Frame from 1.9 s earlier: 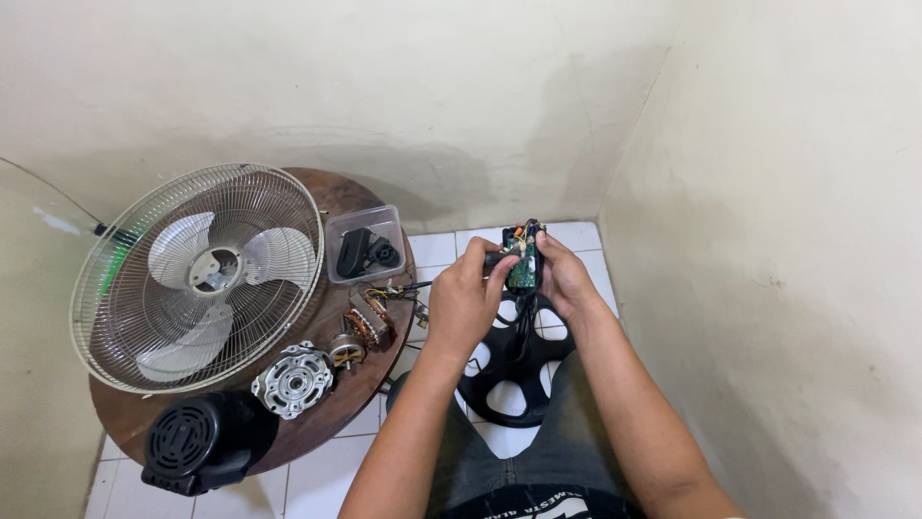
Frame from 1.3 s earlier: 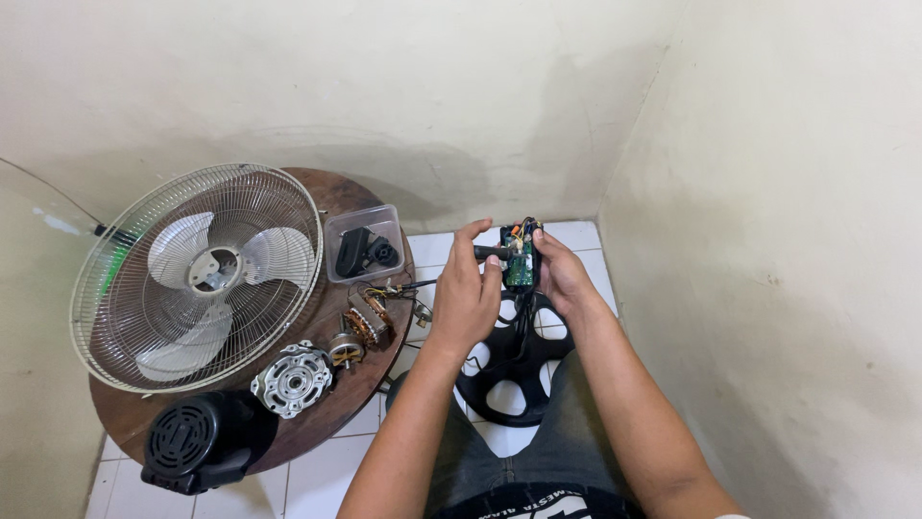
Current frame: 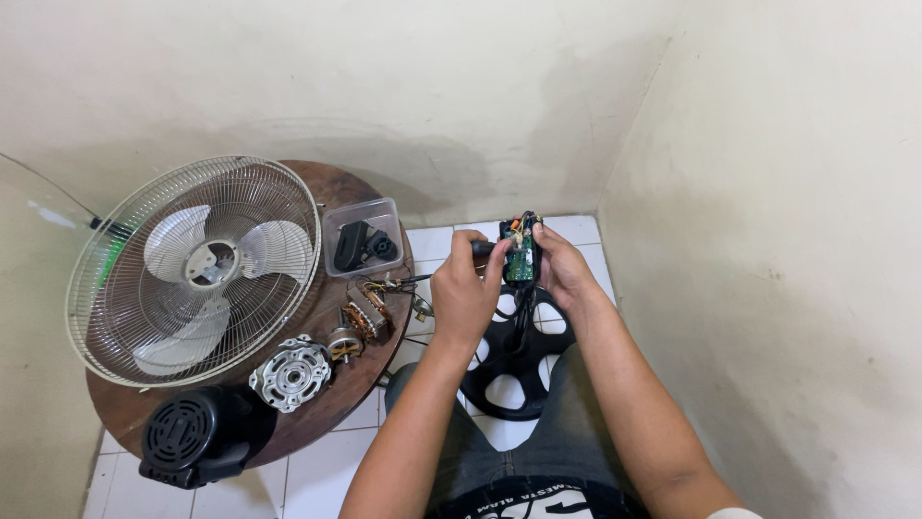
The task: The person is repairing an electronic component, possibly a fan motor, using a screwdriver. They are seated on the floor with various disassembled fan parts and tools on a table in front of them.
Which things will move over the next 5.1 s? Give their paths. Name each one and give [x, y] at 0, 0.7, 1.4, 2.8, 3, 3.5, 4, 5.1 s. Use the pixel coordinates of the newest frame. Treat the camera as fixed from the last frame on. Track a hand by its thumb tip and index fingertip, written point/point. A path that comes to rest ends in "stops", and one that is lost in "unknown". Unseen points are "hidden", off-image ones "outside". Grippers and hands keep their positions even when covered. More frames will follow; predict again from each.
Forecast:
black control box with green circuit board: [520, 251] [519, 250] [519, 249] [524, 228] stops
black-handled screwdriver: [488, 248] [485, 246] [494, 258] [514, 243] [519, 248] [520, 249] [498, 243] [516, 242]
left hand: [505, 243]/[484, 242] [493, 248]/[474, 229] [507, 262]/[490, 240] [518, 251]/[513, 228] [526, 254]/[518, 240] [522, 257]/[523, 242] [514, 241]/[494, 237] [512, 254]/[517, 224]
right hand: [538, 222]/[516, 221] [540, 223]/[515, 222] [541, 222]/[517, 223] [552, 199]/[518, 191] [553, 198]/[519, 191] [547, 198]/[516, 192] [548, 200]/[518, 194] [531, 224]/[514, 191]

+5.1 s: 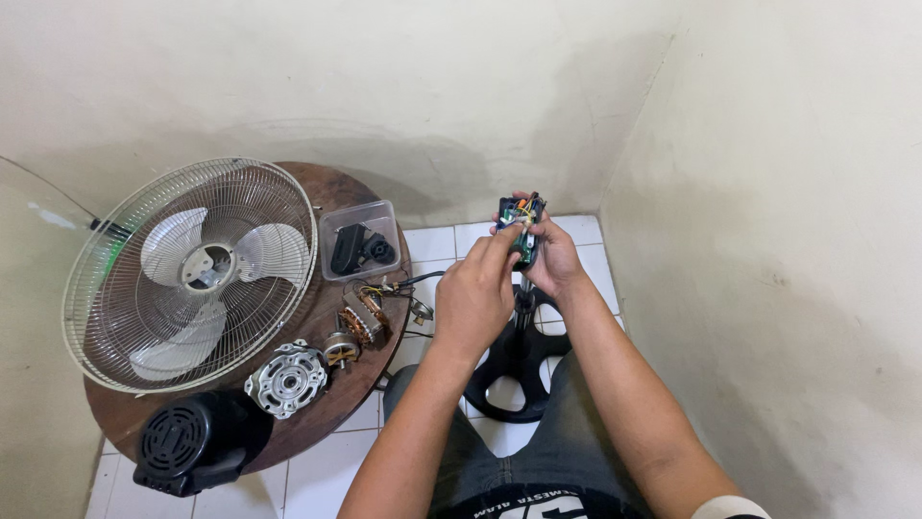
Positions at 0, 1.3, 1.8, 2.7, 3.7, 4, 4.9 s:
left hand: [510, 259]/[515, 229] [514, 255]/[505, 247] [513, 254]/[499, 243] [508, 256]/[495, 245] [506, 252]/[502, 229] [502, 253]/[500, 226] [515, 254]/[511, 236]

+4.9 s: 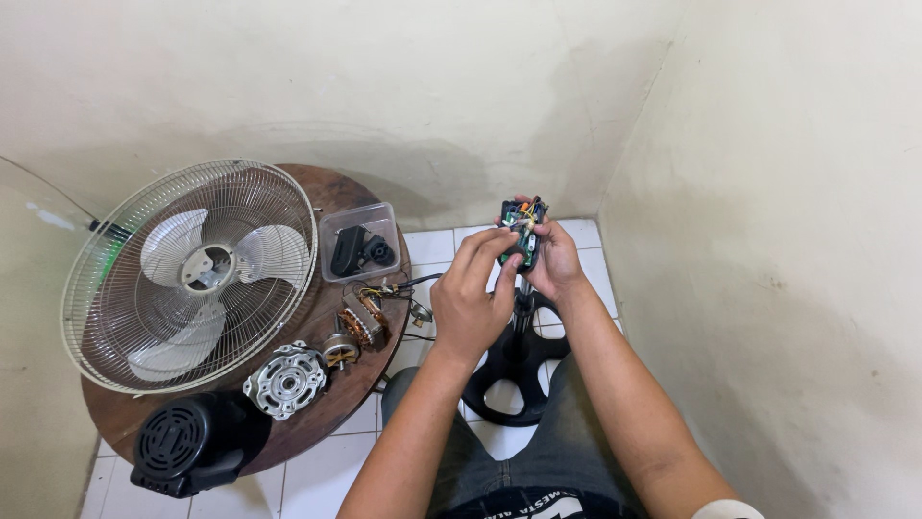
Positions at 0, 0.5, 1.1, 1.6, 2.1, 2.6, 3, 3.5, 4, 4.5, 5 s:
black control box with green circuit board: [521, 235] [522, 237] [522, 235] [523, 235] [519, 237] [477, 240] [471, 234] [526, 231] [534, 231] [525, 228] [521, 227]
black-handled screwdriver: [509, 251] [509, 250] [510, 249] [509, 252] [503, 254] [460, 263] [456, 274] [512, 251] [530, 253] [524, 248] [522, 242]
left hand: [515, 257]/[511, 239] [506, 253]/[511, 229] [513, 255]/[514, 230] [520, 261]/[514, 231] [506, 262]/[505, 234] [468, 268]/[459, 246] [476, 272]/[460, 258] [511, 258]/[511, 229] [535, 258]/[533, 232] [531, 254]/[528, 227] [526, 249]/[522, 220]
right hand: [538, 226]/[517, 198] [537, 225]/[517, 198] [538, 226]/[517, 198] [539, 226]/[518, 199] [534, 228]/[513, 201] [490, 228]/[466, 208] [488, 224]/[461, 200] [538, 220]/[515, 196] [552, 221]/[527, 193] [542, 222]/[518, 195] [538, 220]/[515, 199]

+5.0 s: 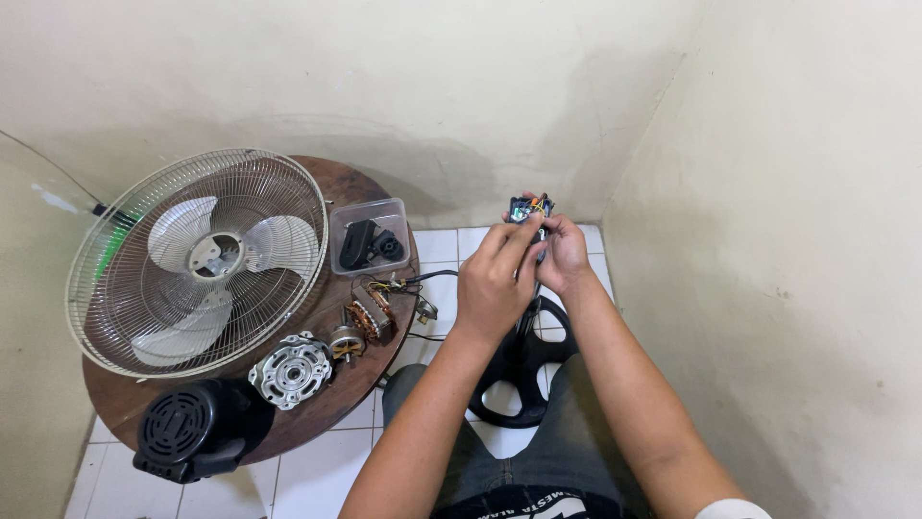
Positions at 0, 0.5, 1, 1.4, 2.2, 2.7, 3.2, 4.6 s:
left hand: [538, 245]/[536, 215] [544, 241]/[538, 215] [554, 253]/[546, 223] [535, 237]/[540, 214] [546, 237]/[542, 228] [543, 225]/[523, 250] [546, 239]/[524, 248] [535, 225]/[540, 237]

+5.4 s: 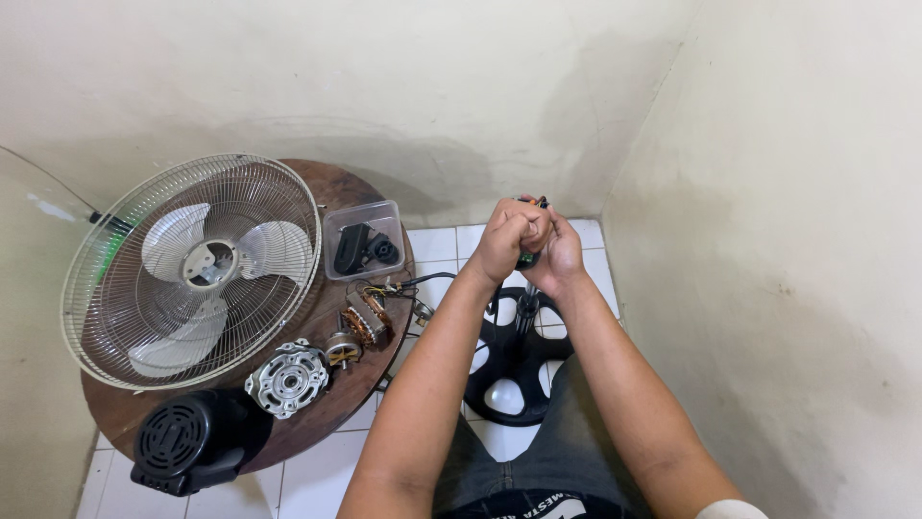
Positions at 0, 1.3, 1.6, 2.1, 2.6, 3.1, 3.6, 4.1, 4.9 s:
black control box with green circuit board: [530, 231] [529, 231] [529, 231] [529, 231] [529, 230] [536, 220] [529, 217] [519, 231] [507, 265]
left hand: [531, 227]/[518, 239] [515, 229]/[509, 246] [521, 233]/[510, 245] [531, 236]/[512, 245] [524, 205]/[534, 209] [526, 216]/[533, 229] [517, 238]/[512, 252] [519, 275]/[508, 280] [501, 306]/[497, 288]
right hand: [550, 208]/[523, 200] [548, 205]/[521, 197] [550, 205]/[521, 197] [550, 207]/[521, 198] [553, 197]/[524, 190] [561, 197]/[534, 183] [555, 195]/[525, 184] [544, 206]/[512, 201] [538, 237]/[497, 240]

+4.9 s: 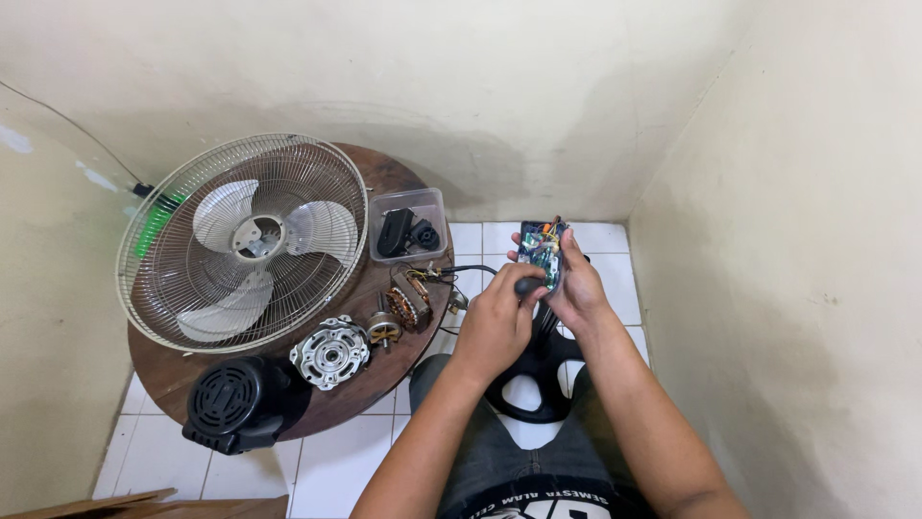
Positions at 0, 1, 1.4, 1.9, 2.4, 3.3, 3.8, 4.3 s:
black control box with green circuit board: [540, 255] [534, 220] [538, 218] [538, 219] [534, 223] stops
black-handled screwdriver: [530, 284] [500, 259] [483, 244] [491, 247] [489, 240] [489, 226] stops
left hand: [540, 291]/[537, 273] [514, 259]/[511, 243] [498, 244]/[490, 230] [505, 246]/[501, 229] [502, 244]/[497, 226] [499, 233]/[480, 193] [499, 236]/[489, 205] [502, 238]/[491, 202]
right hand: [574, 229]/[531, 230] [570, 190]/[530, 185] [577, 185]/[527, 183] [577, 187]/[534, 183] [571, 192]/[532, 187] stops

